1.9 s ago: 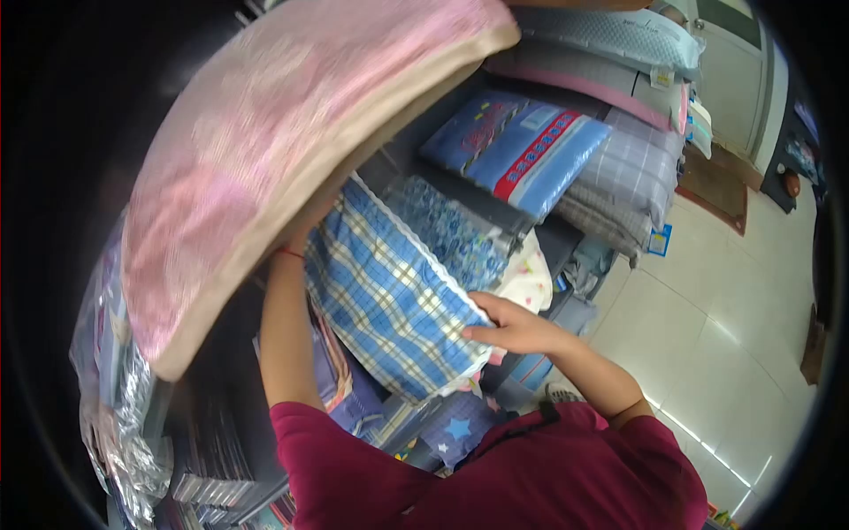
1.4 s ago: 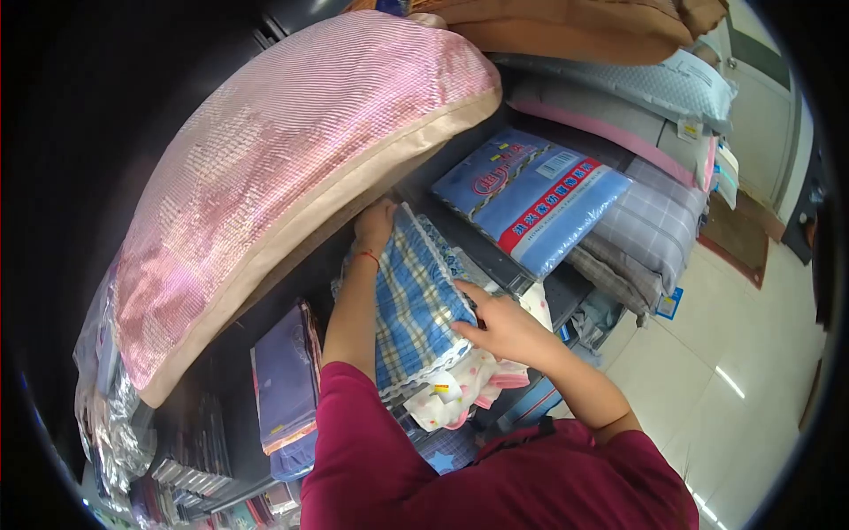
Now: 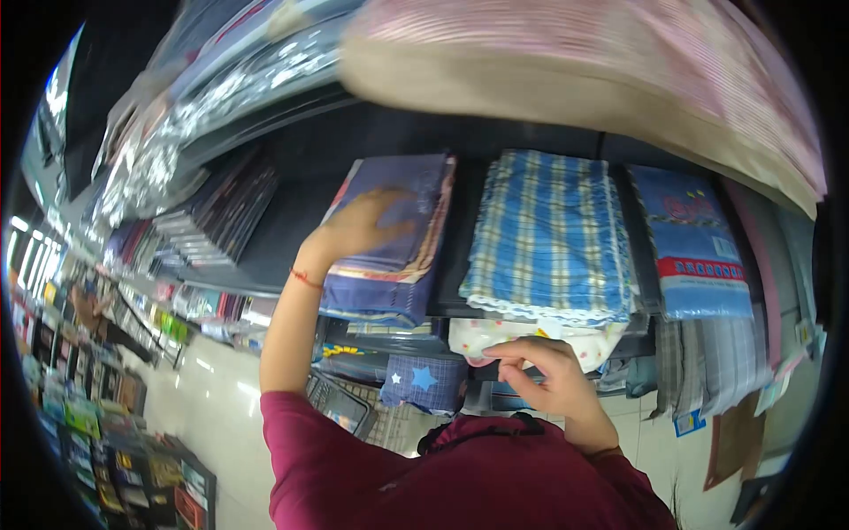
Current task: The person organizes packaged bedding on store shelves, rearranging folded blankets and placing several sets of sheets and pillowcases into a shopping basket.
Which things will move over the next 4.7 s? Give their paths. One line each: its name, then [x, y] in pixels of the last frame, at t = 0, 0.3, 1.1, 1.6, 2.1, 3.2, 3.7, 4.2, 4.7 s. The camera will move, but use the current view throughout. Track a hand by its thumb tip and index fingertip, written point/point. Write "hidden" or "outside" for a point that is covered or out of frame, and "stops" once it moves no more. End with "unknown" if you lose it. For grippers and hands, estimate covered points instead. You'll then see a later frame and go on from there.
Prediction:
purple folded pillowcases: [391, 212] [391, 212] [362, 227] [366, 240] [380, 236] [553, 224] [497, 212] stops
white pillowcases with large pink circles: [418, 262] [418, 262] [418, 262] [418, 262] [418, 262] [418, 262] [418, 262] [296, 250] [251, 230]
left hand: [407, 230]/[413, 196] [355, 277]/[354, 240] [323, 261]/[328, 250] [306, 247]/[307, 247] [331, 208]/[345, 218] [507, 224]/[495, 193] [366, 224]/[364, 203] [317, 253]/[306, 258] [308, 208]/[303, 213]
right hand: [503, 373]/[491, 351] [424, 358]/[408, 342] [403, 382]/[395, 377] [420, 247]/[419, 237] [397, 223]/[402, 223] [595, 220]/[604, 201] [558, 234]/[553, 202] [410, 249]/[442, 229] [412, 223]/[425, 205]

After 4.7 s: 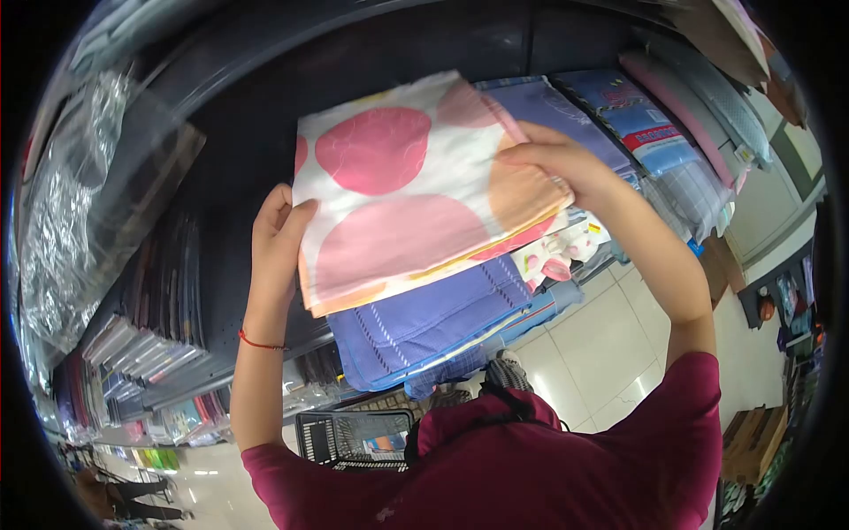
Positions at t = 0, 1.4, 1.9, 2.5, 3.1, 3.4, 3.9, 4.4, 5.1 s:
blue plaid folded pillowcases: hidden [614, 168] [612, 96] [751, 345] [434, 143] [330, 154] [324, 153] [318, 153] hidden
purple folded pillowcases: [550, 113] hidden hidden hidden [353, 140] hidden hidden hidden hidden
white pillowcases with large pink circles: [418, 192] [581, 125] [617, 77] [722, 237] [316, 212] [335, 277] [352, 306] [370, 335] hidden
blue floral folded pillowcases: hidden [625, 165] [629, 106] [781, 355] [448, 252] [410, 222] [399, 221] [386, 225] [369, 209]
left hand: [315, 201]/[310, 212] [600, 183]/[616, 130] [615, 84]/[636, 56] [760, 284]/[792, 233] [438, 321]/[424, 298] [430, 320]/[422, 296] [430, 350]/[436, 325] [413, 338]/[413, 318] [402, 367]/[413, 352]
right hand: [503, 152]/[482, 137] [594, 114]/[601, 124] [595, 108]/[566, 113] [651, 232]/[613, 232] [461, 136]/[468, 135] [427, 146]/[428, 159] [421, 130]/[415, 143] [411, 162]/[408, 172] [468, 181]/[452, 145]

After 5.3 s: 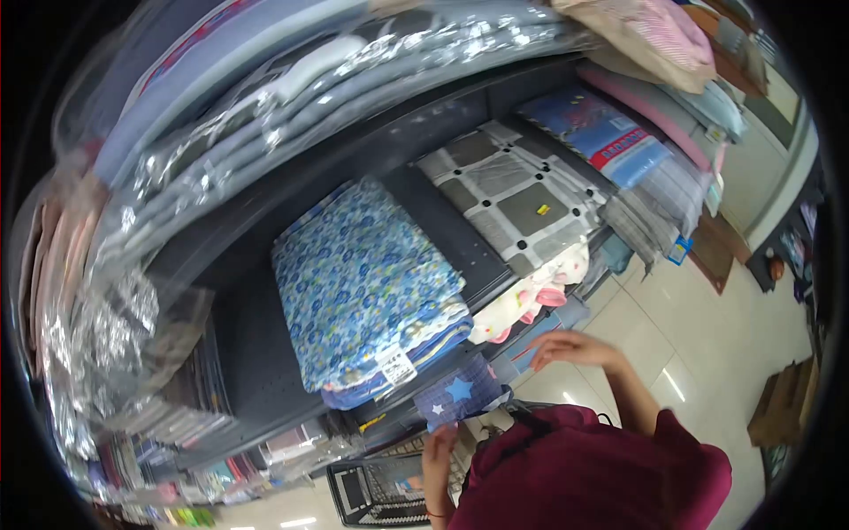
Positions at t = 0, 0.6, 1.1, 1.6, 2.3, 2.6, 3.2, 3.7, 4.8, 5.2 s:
blue sheet pack with yellow stripe: [143, 441] [143, 441] [143, 441] [143, 441] [143, 441] [143, 441] [143, 441] [134, 452] [364, 518] [370, 516]
left hand: [446, 437]/[445, 428] [518, 423]/[513, 405] [557, 486]/[542, 483] outside outside outside [137, 482]/[131, 473] [135, 472]/[132, 463] [344, 529]/[345, 522] outside/[346, 525]
right hand: [546, 355]/[530, 348] [592, 450]/[595, 443] [582, 389]/[583, 389] [533, 466]/[538, 465] outside outside [163, 471]/[159, 464] [151, 464]/[152, 452] [393, 521]/[401, 517] [404, 527]/[421, 520]

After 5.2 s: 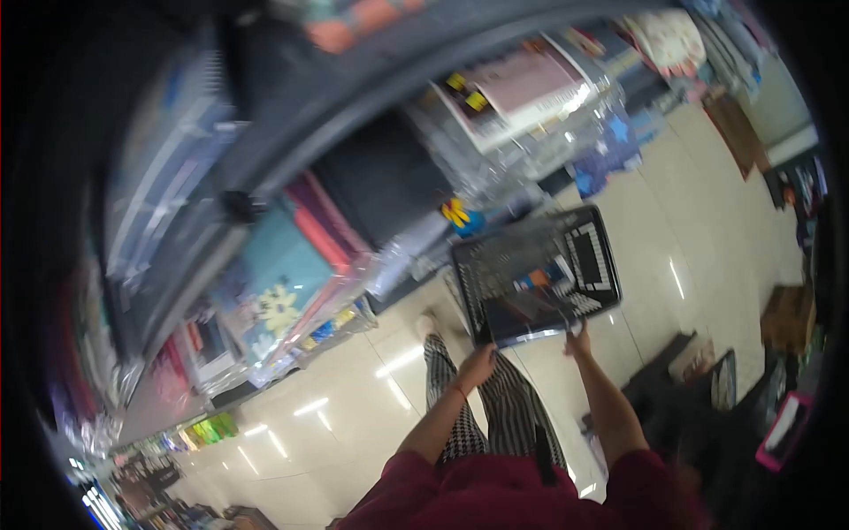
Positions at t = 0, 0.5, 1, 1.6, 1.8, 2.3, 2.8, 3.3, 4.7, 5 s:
blue sheet pack with yellow stripe: [528, 318] [508, 348] [508, 348] [508, 348] [508, 348] [508, 348] [508, 348] hidden hidden hidden
blue pinstriped sheet pack with blue label: [166, 166] [166, 166] [146, 132] [413, 387] [613, 318] [537, 307] [520, 310] [516, 332] stops
navy checked sheet pack with pink label: hidden hidden hidden [175, 156] [175, 156] [175, 156] [175, 156] [175, 156] [619, 367] [586, 387]
left hand: [494, 355]/[494, 345] [191, 381]/[184, 370] [123, 267]/[98, 249] outside [541, 470]/[541, 443] [517, 348]/[505, 319] [441, 364]/[431, 332] [107, 303]/[89, 284] [586, 515]/[603, 511] [563, 446]/[619, 432]
right hand: [566, 329]/[582, 315] [466, 344]/[458, 325] [165, 137]/[193, 71] [723, 457]/[721, 395] [698, 376]/[705, 361] [572, 304]/[576, 299] [538, 325]/[536, 314] [160, 149]/[147, 103] [635, 329]/[618, 318] [615, 369]/[605, 346]

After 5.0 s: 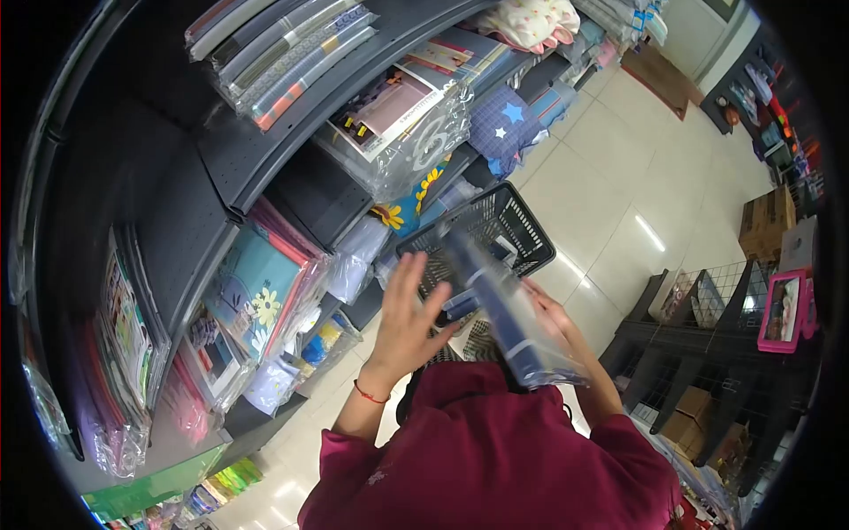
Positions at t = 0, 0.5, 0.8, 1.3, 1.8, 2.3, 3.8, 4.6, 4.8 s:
navy checked sheet pack with pink label: [504, 307] [463, 276] [469, 270] [467, 278] stops
dark blue-grey sheet pack: outside outside outside outside outside outside [480, 247] [463, 266] [464, 272]
left hand: [453, 323]/[456, 278] [457, 300]/[467, 277] [467, 280]/[471, 272] [459, 297]/[458, 281] [396, 330]/[390, 314] [182, 145]/[181, 126] [462, 283]/[456, 267] [445, 310]/[434, 294] [407, 288]/[398, 272]
right hand: [534, 291]/[522, 278] [573, 301]/[562, 301] [503, 260]/[511, 262] [500, 297]/[511, 278] [462, 286]/[460, 277] [376, 36]/[375, 24] [528, 240]/[531, 235] [497, 280]/[496, 269] [490, 238]/[484, 233]

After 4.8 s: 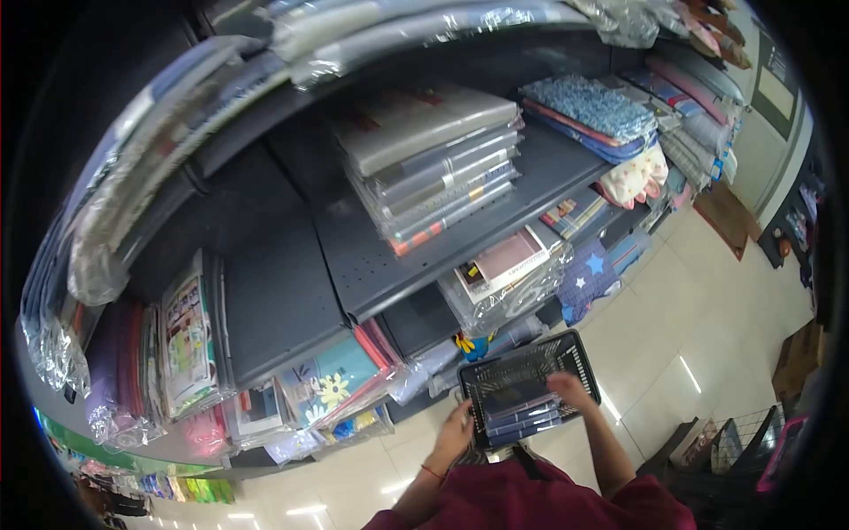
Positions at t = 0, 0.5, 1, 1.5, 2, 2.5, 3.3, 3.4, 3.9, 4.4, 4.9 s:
light grey sheet pack with pink label: [424, 123] [419, 121] [505, 245] [556, 403] [514, 386] [521, 399] stops
grey striped sheet pack with blue label: [444, 159] [444, 159] [444, 159] [444, 159] [444, 159] [444, 159] [429, 143] [448, 152] [581, 341] [530, 383] [511, 381]
left hand: [474, 418]/[470, 403] [353, 280]/[343, 248] [463, 338]/[457, 315] [530, 421]/[544, 403] [499, 434]/[489, 417] [446, 373]/[444, 355] [394, 193]/[384, 166] [400, 200]/[392, 174] [586, 444]/[601, 440] [518, 410]/[518, 395] [481, 409]/[482, 398]
right hand: [551, 386]/[548, 381] [436, 157]/[418, 117] [589, 327]/[580, 306] [589, 425]/[585, 411] [517, 409]/[512, 399] [533, 341]/[528, 337] [484, 167]/[466, 129] [492, 170]/[478, 134] [636, 389]/[646, 376] [561, 400]/[559, 386] [509, 414]/[506, 408]

